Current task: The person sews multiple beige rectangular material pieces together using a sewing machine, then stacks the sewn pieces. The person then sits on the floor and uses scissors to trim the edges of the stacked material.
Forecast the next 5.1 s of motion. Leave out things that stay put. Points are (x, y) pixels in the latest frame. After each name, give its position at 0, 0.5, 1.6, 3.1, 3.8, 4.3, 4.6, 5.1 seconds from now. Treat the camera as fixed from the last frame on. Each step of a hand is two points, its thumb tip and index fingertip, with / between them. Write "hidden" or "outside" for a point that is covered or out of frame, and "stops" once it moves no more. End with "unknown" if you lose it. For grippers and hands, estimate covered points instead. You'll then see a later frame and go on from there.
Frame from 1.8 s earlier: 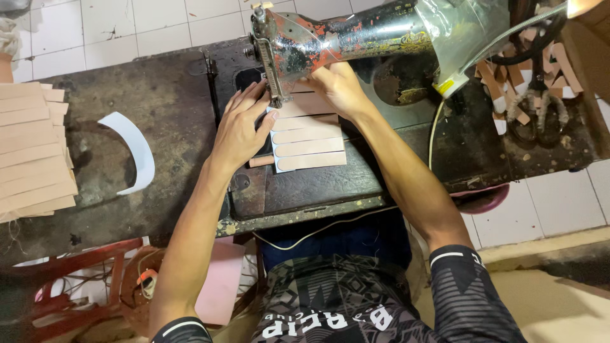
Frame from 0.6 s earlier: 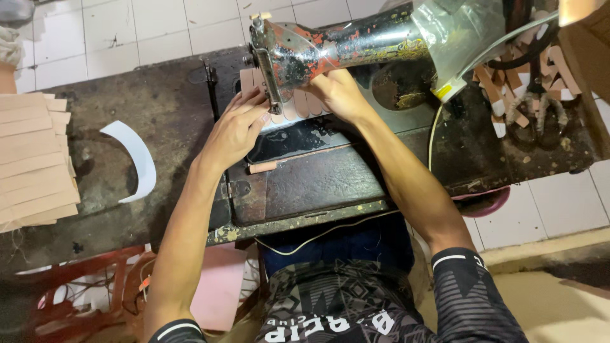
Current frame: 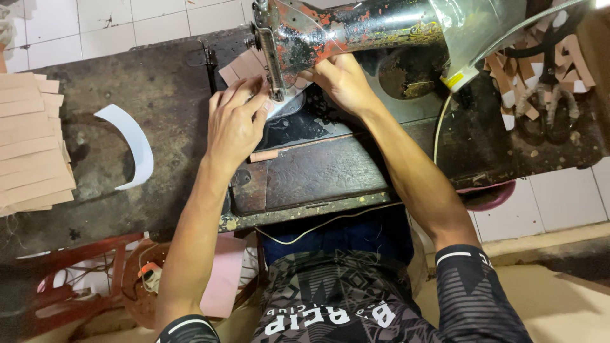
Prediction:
beige strip panel on white backing: (265, 78) (250, 87) (251, 106) (262, 123) (294, 132) (308, 125) (307, 122) (304, 119)
left hand: (265, 105)/(268, 85) (279, 121)/(264, 99) (263, 75)/(254, 53) (290, 123)/(265, 97) (292, 142)/(272, 130) (274, 120)/(270, 87) (274, 116)/(271, 86) (272, 110)/(274, 85)
right hand: (314, 59)/(302, 42) (314, 58)/(299, 47) (310, 64)/(299, 47) (308, 66)/(297, 49) (305, 53)/(304, 62) (315, 58)/(309, 59) (315, 59)/(303, 56) (314, 57)/(302, 50)

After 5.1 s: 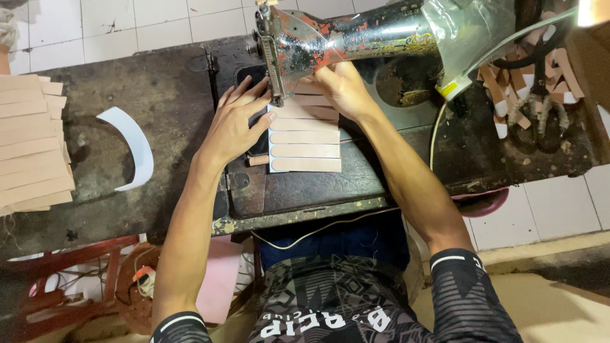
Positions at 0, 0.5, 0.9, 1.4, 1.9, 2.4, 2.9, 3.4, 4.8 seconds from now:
beige strip panel on white backing: (303, 125) (306, 119) (306, 119) (306, 118) (304, 114) (306, 110) (305, 109) (285, 91) (256, 88)
left hand: (272, 116)/(274, 92) (276, 123)/(273, 91) (276, 121)/(273, 90) (276, 121)/(274, 91) (274, 117)/(274, 91) (274, 114)/(273, 91) (273, 114)/(273, 88) (267, 107)/(260, 100) (273, 117)/(266, 95)

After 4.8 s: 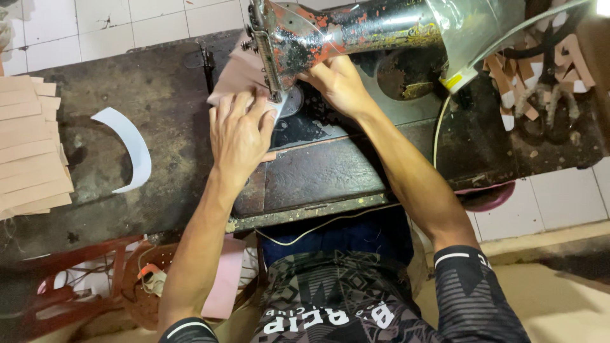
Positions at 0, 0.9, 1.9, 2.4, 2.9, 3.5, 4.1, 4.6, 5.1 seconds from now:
beige strip panel on white backing: (253, 84) (255, 120) (275, 122) (292, 128) (304, 113) (304, 104) (304, 100) (303, 98) (301, 93)
left hand: (272, 113)/(264, 91) (275, 121)/(263, 97) (282, 118)/(264, 93) (284, 126)/(264, 106) (277, 123)/(268, 88) (278, 115)/(264, 82) (279, 118)/(269, 84) (277, 115)/(271, 85) (275, 112)/(271, 84)

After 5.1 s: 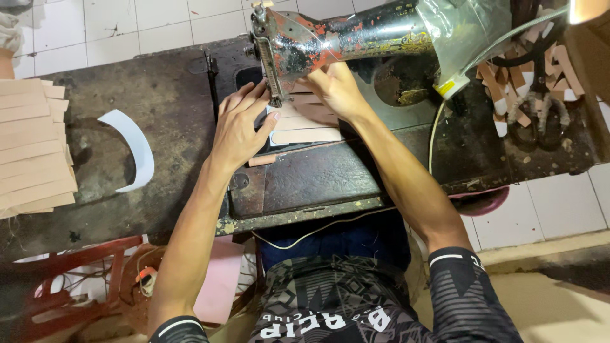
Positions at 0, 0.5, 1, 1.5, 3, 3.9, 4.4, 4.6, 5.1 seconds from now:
beige strip panel on white backing: (301, 99) (303, 97) (274, 88) (270, 91) (257, 88) (252, 113) (265, 130) (268, 130) (275, 131)
left hand: (276, 117)/(272, 90) (275, 115)/(270, 88) (276, 122)/(264, 112) (269, 119)/(272, 97) (267, 110)/(267, 89) (278, 127)/(262, 109) (273, 123)/(264, 95) (278, 124)/(263, 96) (256, 106)/(240, 69)

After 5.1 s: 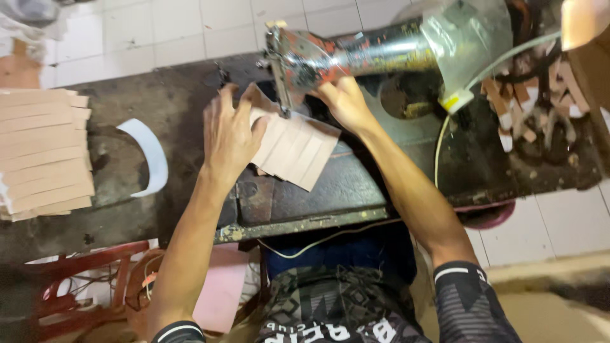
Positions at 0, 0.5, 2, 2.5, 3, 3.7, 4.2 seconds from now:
beige strip panel on white backing: (284, 141) (292, 141) (300, 133) (299, 130) (305, 127) (313, 115) (311, 115)
left hand: (267, 117)/(252, 82) (280, 134)/(279, 106) (284, 133)/(277, 106) (280, 131)/(280, 106) (286, 142)/(277, 123) (284, 134)/(282, 104) (281, 132)/(280, 105)
right hand: (316, 80)/(306, 67) (323, 76)/(315, 60) (316, 76)/(308, 74) (317, 79)/(309, 81) (317, 85)/(308, 79) (313, 82)/(306, 71) (314, 81)/(305, 72)

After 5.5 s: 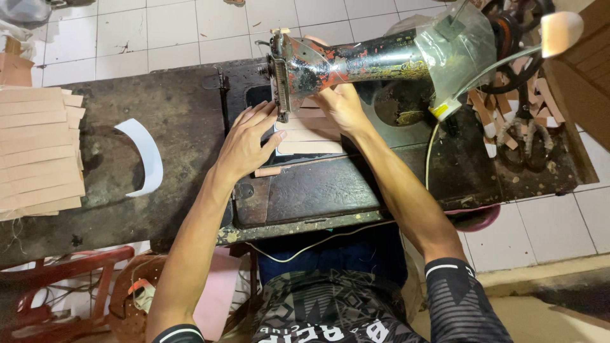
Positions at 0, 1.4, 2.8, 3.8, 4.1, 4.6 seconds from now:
beige strip panel on white backing: (310, 111) (306, 110) (263, 110) (254, 110) (250, 111) (263, 144)
left hand: (283, 134)/(279, 105) (280, 130)/(280, 108) (267, 128)/(275, 116) (269, 122)/(274, 112) (274, 130)/(271, 114) (277, 139)/(269, 127)
right hand: (316, 82)/(306, 71) (314, 85)/(302, 75) (314, 93)/(305, 87) (318, 94)/(308, 83) (314, 91)/(305, 84) (314, 91)/(302, 82)

